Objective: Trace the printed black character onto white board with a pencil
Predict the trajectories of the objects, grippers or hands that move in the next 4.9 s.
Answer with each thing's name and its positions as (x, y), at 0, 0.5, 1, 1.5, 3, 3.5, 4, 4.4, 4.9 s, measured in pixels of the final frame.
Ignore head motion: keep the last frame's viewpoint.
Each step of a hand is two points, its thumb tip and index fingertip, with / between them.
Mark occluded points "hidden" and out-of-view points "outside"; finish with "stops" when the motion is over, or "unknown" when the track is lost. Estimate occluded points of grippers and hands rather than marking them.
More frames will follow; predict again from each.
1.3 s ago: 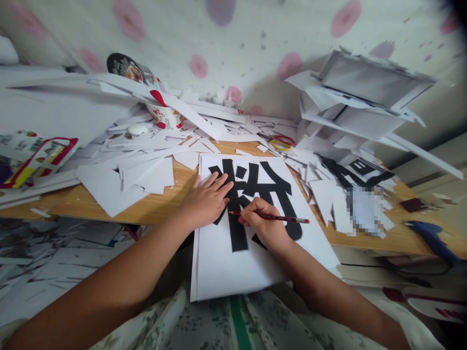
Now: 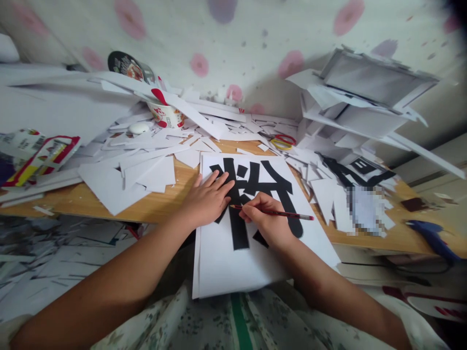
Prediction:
red pencil: (271, 212) (268, 222) (266, 230) (264, 232) (249, 213) (254, 212) (258, 207) (251, 212) (250, 214)
right hand: (243, 208)/(249, 213) (241, 213)/(243, 220) (237, 224)/(242, 232) (235, 229)/(240, 237) (222, 216)/(224, 223) (229, 216)/(234, 223) (231, 215)/(240, 222) (225, 213)/(230, 219) (224, 214)/(229, 220)

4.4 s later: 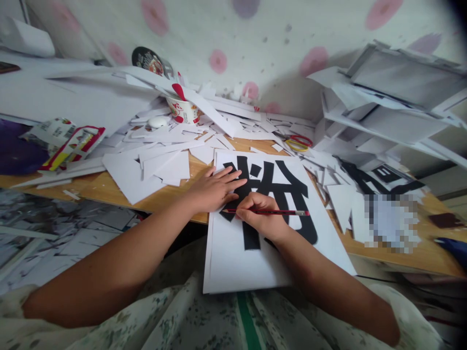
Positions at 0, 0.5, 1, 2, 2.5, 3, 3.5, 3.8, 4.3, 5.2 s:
red pencil: (266, 212) (264, 214) (266, 213) (269, 202) (269, 200) (266, 198) (265, 197) (268, 199) (250, 210) (251, 214)
left hand: (237, 195)/(245, 181) (235, 192)/(239, 177) (234, 190)/(238, 177) (234, 224)/(237, 175) (233, 223)/(238, 177) (234, 224)/(237, 176) (222, 202)/(227, 181) (219, 215)/(227, 195) (220, 219)/(227, 195) (221, 219)/(227, 194)
right hand: (238, 211)/(243, 217) (237, 212)/(242, 217) (239, 209)/(245, 216) (244, 201)/(250, 207) (248, 195)/(250, 200) (247, 192)/(250, 197) (246, 193)/(249, 198) (245, 192)/(249, 196) (234, 199)/(227, 196) (238, 200)/(229, 194)

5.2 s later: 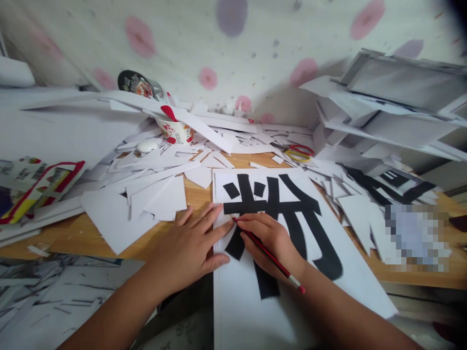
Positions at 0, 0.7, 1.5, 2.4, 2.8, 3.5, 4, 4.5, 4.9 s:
red pencil: (266, 252) (277, 242) (265, 205) (269, 208) (265, 205) (266, 210) (280, 201) (280, 197) (276, 196)
left hand: (229, 258)/(232, 222) (226, 255)/(231, 225) (227, 257)/(233, 225) (226, 257)/(232, 226) (227, 240)/(226, 213) (221, 226)/(225, 208) stops
right hand: (246, 233)/(235, 228) (254, 229)/(248, 226) (237, 205)/(241, 209) (239, 208)/(244, 214) (236, 204)/(240, 209) (240, 206)/(244, 212) (252, 201)/(256, 207) (256, 198)/(262, 203) (255, 196)/(260, 201)

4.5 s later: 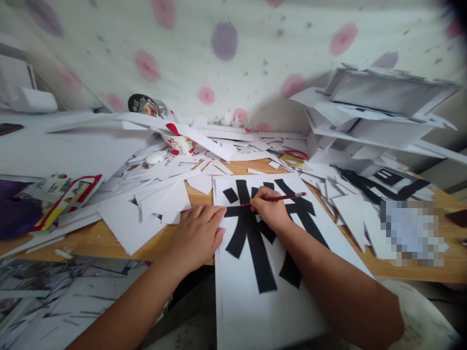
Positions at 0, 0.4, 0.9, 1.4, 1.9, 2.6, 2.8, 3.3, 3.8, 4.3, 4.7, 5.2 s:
red pencil: (274, 199) (272, 199) (272, 198) (271, 198) (268, 202) (264, 195) (256, 182) (256, 187) (257, 185) (259, 180) (254, 178) (261, 171)
left hand: (221, 228)/(226, 210) (221, 227)/(226, 210) (220, 227)/(225, 210) (220, 227)/(225, 210) (220, 227)/(226, 210) (221, 227)/(226, 210) (221, 226)/(227, 210) (226, 223)/(224, 216) (226, 223)/(224, 214) (223, 219)/(223, 212) (248, 224)/(245, 201) (244, 227)/(245, 202)
right hand: (253, 201)/(258, 205) (252, 200)/(257, 203) (250, 198)/(254, 201) (252, 199)/(256, 203) (245, 201)/(250, 205) (241, 197)/(246, 199) (235, 189)/(241, 189) (236, 191)/(241, 193) (239, 192)/(247, 196) (242, 179)/(247, 182) (240, 178)/(245, 179) (245, 166)/(250, 172)

